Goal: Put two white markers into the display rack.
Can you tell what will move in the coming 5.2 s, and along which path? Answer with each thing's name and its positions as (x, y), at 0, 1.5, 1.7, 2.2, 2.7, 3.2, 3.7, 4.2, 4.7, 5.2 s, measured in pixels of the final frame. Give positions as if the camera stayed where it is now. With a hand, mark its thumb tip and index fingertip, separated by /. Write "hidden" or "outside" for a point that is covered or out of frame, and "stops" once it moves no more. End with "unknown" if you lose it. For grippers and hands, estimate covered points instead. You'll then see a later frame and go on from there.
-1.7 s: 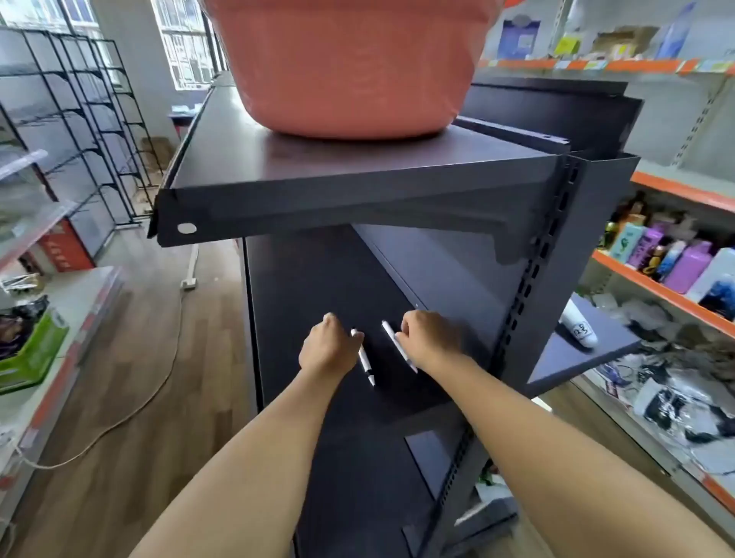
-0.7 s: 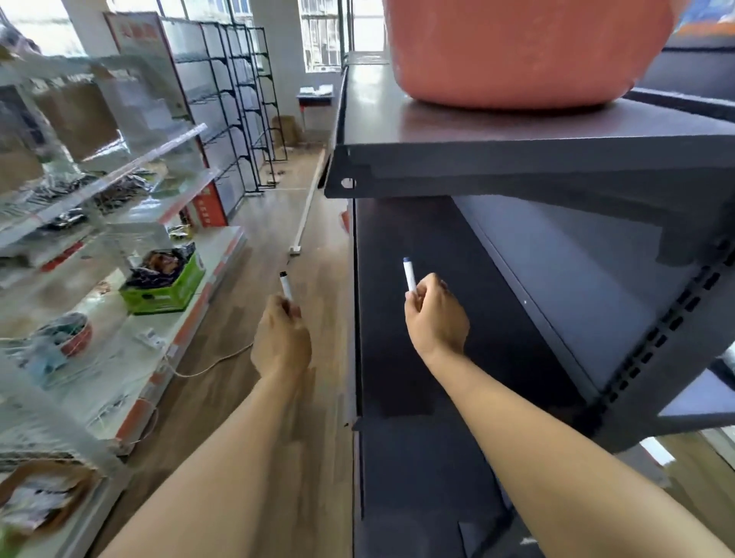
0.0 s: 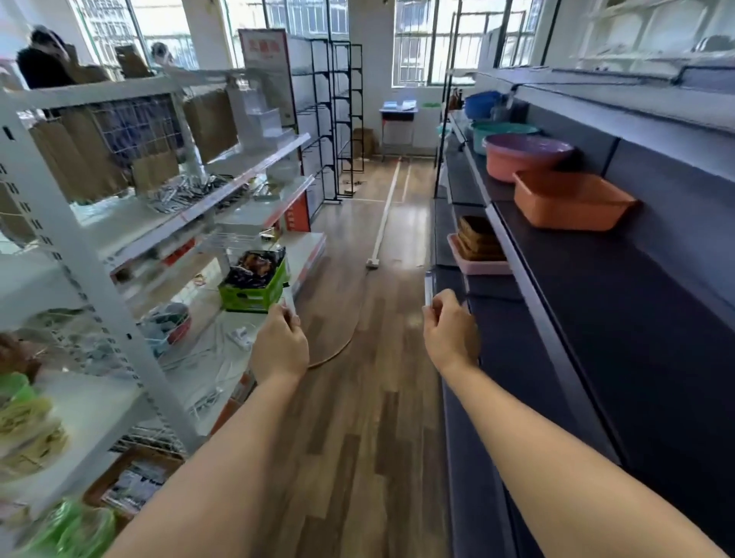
white marker with black end: (288, 299) (303, 165) (302, 156) (309, 140) (309, 131) (290, 120) (272, 113) (259, 97) (249, 95) (251, 98)
white marker with blue end: (428, 290) (360, 165) (353, 156) (349, 141) (339, 130) (318, 123) (292, 116) (265, 101) (249, 94) (248, 101)
left hand: (290, 313)/(290, 318) (303, 175)/(303, 181) (303, 166)/(303, 170) (308, 148)/(308, 153) (308, 139)/(309, 143) (290, 128)/(290, 131) (271, 122)/(272, 124) (254, 106)/(257, 108) (244, 103)/(246, 104) (246, 105)/(248, 108)
right hand: (429, 303)/(433, 309) (360, 171)/(361, 172) (354, 161)/(354, 163) (351, 144)/(351, 147) (342, 133)/(342, 136) (321, 125)/(322, 128) (296, 118)/(297, 121) (269, 104)/(269, 107) (250, 96)/(251, 97) (248, 103)/(248, 103)

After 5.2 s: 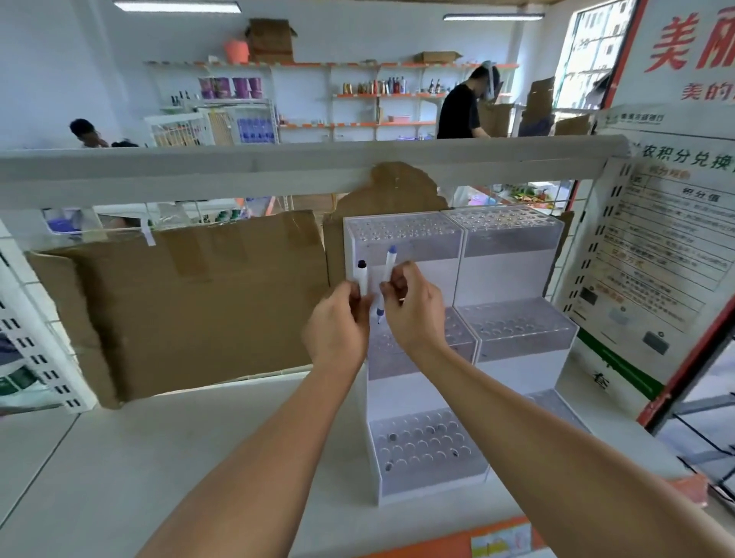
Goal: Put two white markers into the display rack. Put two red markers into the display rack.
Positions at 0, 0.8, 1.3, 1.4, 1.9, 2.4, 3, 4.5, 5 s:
white marker with black end: (363, 283) (361, 292) (367, 305) stops
white marker with blue end: (388, 273) (376, 291) (376, 304) stops
left hand: (361, 289)/(355, 305) (359, 306)/(360, 311) (354, 314)/(358, 325) (356, 317)/(353, 323) (177, 410)/(156, 404) outside outside outside outside
right hand: (385, 280)/(391, 281) (379, 306)/(384, 302) (377, 278)/(385, 286) (373, 280)/(387, 283) (217, 388)/(219, 361) outside outside outside outside

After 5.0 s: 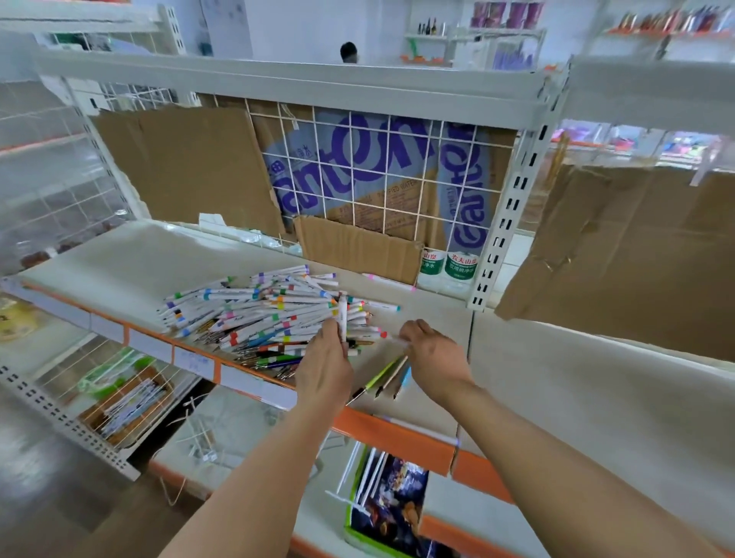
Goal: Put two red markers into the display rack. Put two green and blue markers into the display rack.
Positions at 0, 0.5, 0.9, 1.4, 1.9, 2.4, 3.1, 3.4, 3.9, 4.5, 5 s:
white marker with red end: (392, 336) (595, 347) outside outside outside outside outside stops
white marker with gray end: (343, 318) (480, 328) outside outside outside outside outside outside outside outside outside
left hand: (336, 339)/(337, 336) (469, 350)/(469, 350) outside outside outside outside outside outside outside outside outside
right hand: (415, 347)/(401, 333) (591, 362)/(591, 365) outside outside outside outside outside outside outside outside outside

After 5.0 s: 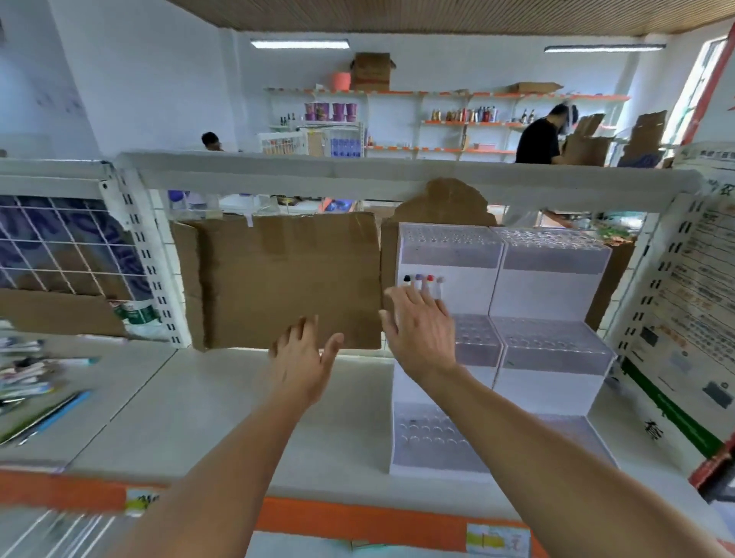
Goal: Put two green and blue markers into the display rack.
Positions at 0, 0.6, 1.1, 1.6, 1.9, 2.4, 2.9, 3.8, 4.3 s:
lime green pen: (29, 422) (29, 422) (29, 422) (29, 422) (40, 425) (12, 399) (110, 363) (365, 372) (394, 382)
blue pen: (57, 414) (57, 414) (57, 414) (49, 419) (59, 407) (65, 383) (151, 366) (440, 387) (429, 380)
left hand: (348, 329)/(314, 313) (23, 467)/outside outside outside outside/(7, 424) outside (80, 380)/(89, 376) (356, 395)/(358, 389) (390, 389)/(389, 392)
right hand: (386, 305)/(390, 290) (92, 430)/(116, 389) (13, 435)/(44, 422) (42, 403)/(70, 401) (51, 405)/(71, 405) (55, 392)/(74, 396) (147, 386)/(157, 377) (438, 388)/(445, 394) (433, 370)/(434, 382)

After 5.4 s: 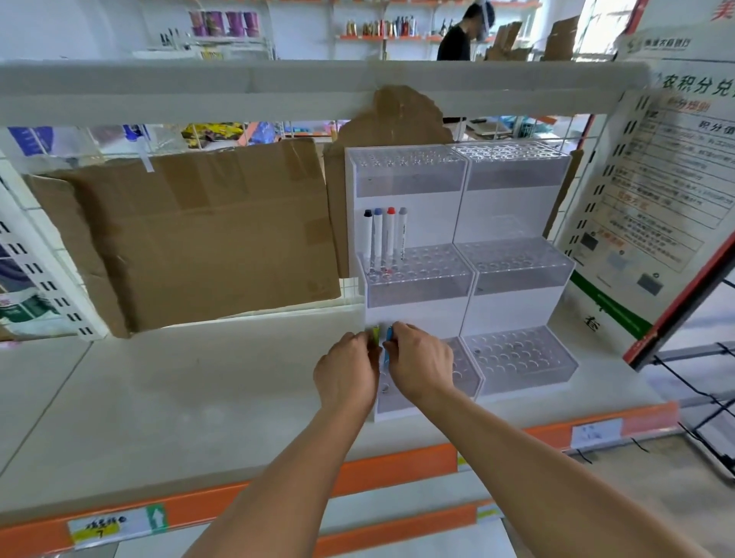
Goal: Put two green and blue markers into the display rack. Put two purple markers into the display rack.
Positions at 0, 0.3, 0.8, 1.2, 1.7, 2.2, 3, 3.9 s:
left hand: (369, 337)/(369, 343) (364, 346)/(361, 348) (342, 356)/(345, 360) (327, 359)/(338, 358) (247, 389)/(231, 385) outside outside outside
right hand: (394, 333)/(396, 339) (385, 339)/(393, 338) (379, 318)/(386, 324) (389, 325)/(391, 338) (307, 352)/(312, 342) (4, 470)/(26, 415) outside outside

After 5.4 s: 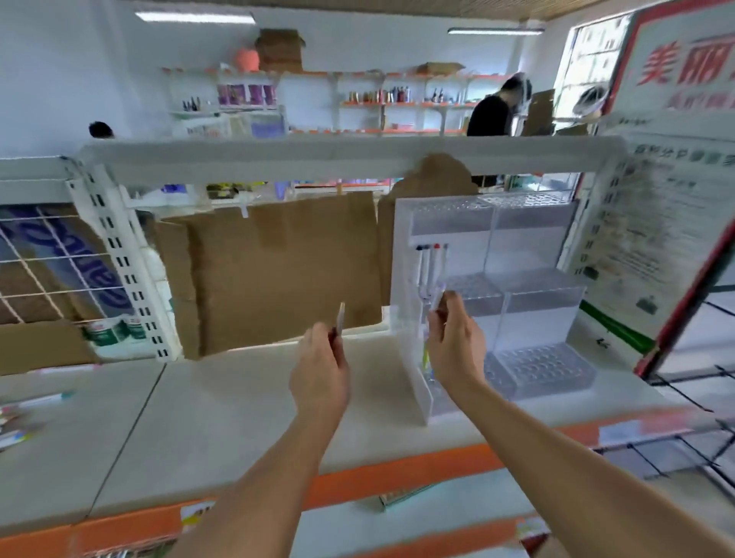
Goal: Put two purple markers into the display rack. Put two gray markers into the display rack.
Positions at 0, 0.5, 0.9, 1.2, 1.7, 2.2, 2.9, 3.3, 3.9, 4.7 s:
white marker with lavender end: (439, 299) (483, 237) (462, 248) (456, 256) (455, 262) (457, 265) (457, 265) (457, 265) (457, 265) hidden
gray-brown pen: (340, 320) (394, 257) (398, 252) (400, 254) (401, 261) (473, 294) (448, 353) (448, 353) (454, 355) hidden
left hand: (330, 335)/(330, 339) (387, 271)/(387, 273) (393, 266)/(393, 270) (396, 268)/(395, 271) (396, 276)/(396, 278) (422, 292)/(415, 294) (404, 343)/(381, 328) (397, 344)/(376, 330) (299, 404)/(266, 390) outside
right hand: (435, 309)/(436, 308) (486, 232)/(486, 238) (463, 246)/(465, 254) (457, 258)/(459, 265) (452, 266)/(461, 269) (475, 277)/(470, 284) (449, 340)/(447, 345) (444, 347)/(452, 346) (340, 396)/(335, 355) outside

